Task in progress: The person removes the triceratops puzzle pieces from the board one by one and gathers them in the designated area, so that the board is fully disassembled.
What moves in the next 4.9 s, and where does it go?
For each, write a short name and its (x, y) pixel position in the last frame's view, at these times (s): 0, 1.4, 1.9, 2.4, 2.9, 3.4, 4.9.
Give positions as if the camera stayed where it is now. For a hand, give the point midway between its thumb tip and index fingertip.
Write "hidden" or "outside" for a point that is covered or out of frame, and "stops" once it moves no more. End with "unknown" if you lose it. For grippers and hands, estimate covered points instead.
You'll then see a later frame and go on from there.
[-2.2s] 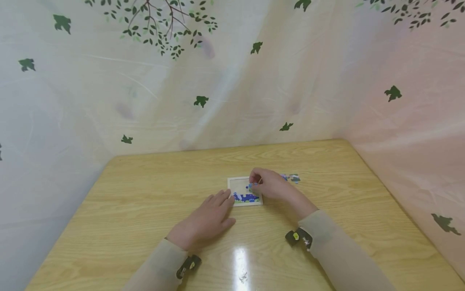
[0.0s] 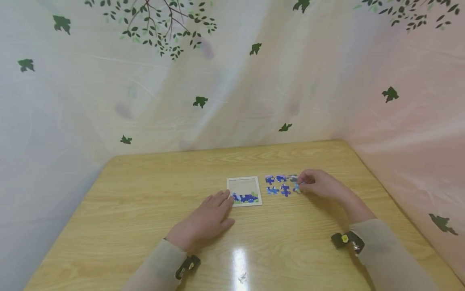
right hand: (298, 186) (297, 188) (294, 184) (262, 184) (238, 191) (237, 196) (238, 193)

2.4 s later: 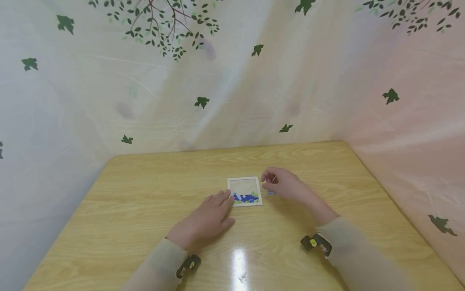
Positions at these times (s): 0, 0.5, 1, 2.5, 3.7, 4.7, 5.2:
blue puzzle piece with green corner: (237, 198) (237, 198) (236, 198) (238, 198) (271, 195) (274, 202) (273, 202)
right hand: (263, 184) (239, 191) (238, 197) (239, 193) (271, 189) (275, 197) (274, 199)

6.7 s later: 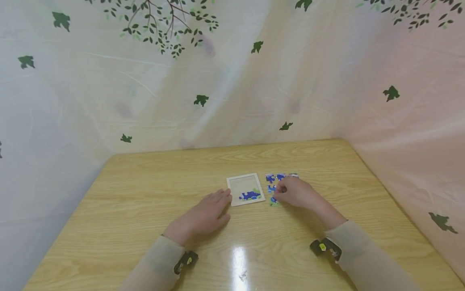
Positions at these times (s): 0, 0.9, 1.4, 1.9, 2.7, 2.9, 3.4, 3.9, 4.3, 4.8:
dark blue puzzle piece: (246, 196) (246, 196) (246, 196) (246, 196) (247, 195) (246, 196) (250, 189) (272, 191) (287, 194) (289, 199)
right hand: (277, 198) (254, 186) (247, 191) (248, 196) (250, 196) (249, 194) (253, 186) (275, 187) (288, 191) (291, 196)

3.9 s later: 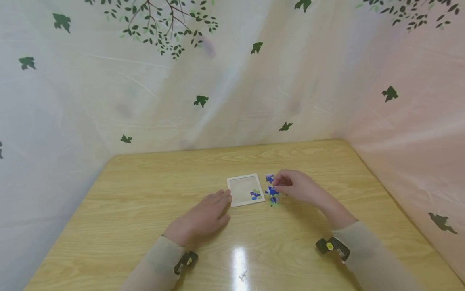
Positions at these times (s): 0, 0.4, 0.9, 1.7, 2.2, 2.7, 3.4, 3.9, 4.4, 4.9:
dark blue puzzle piece: (272, 191) (286, 194) (289, 199) stops
right hand: (275, 187) (287, 191) (291, 196) (291, 198) (289, 195) (268, 186) (256, 192) (256, 194) (256, 192) (261, 185)

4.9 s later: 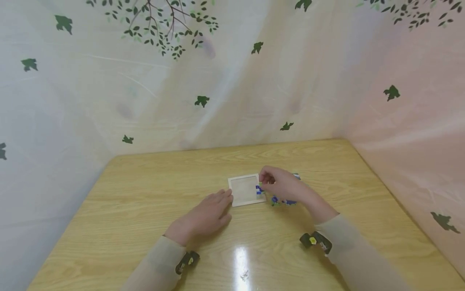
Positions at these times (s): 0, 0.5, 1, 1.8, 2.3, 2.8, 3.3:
blue and pale green puzzle piece: (260, 189) (284, 187) (298, 191) (305, 199) stops
right hand: (262, 185) (285, 182) (298, 186) (305, 195) stops

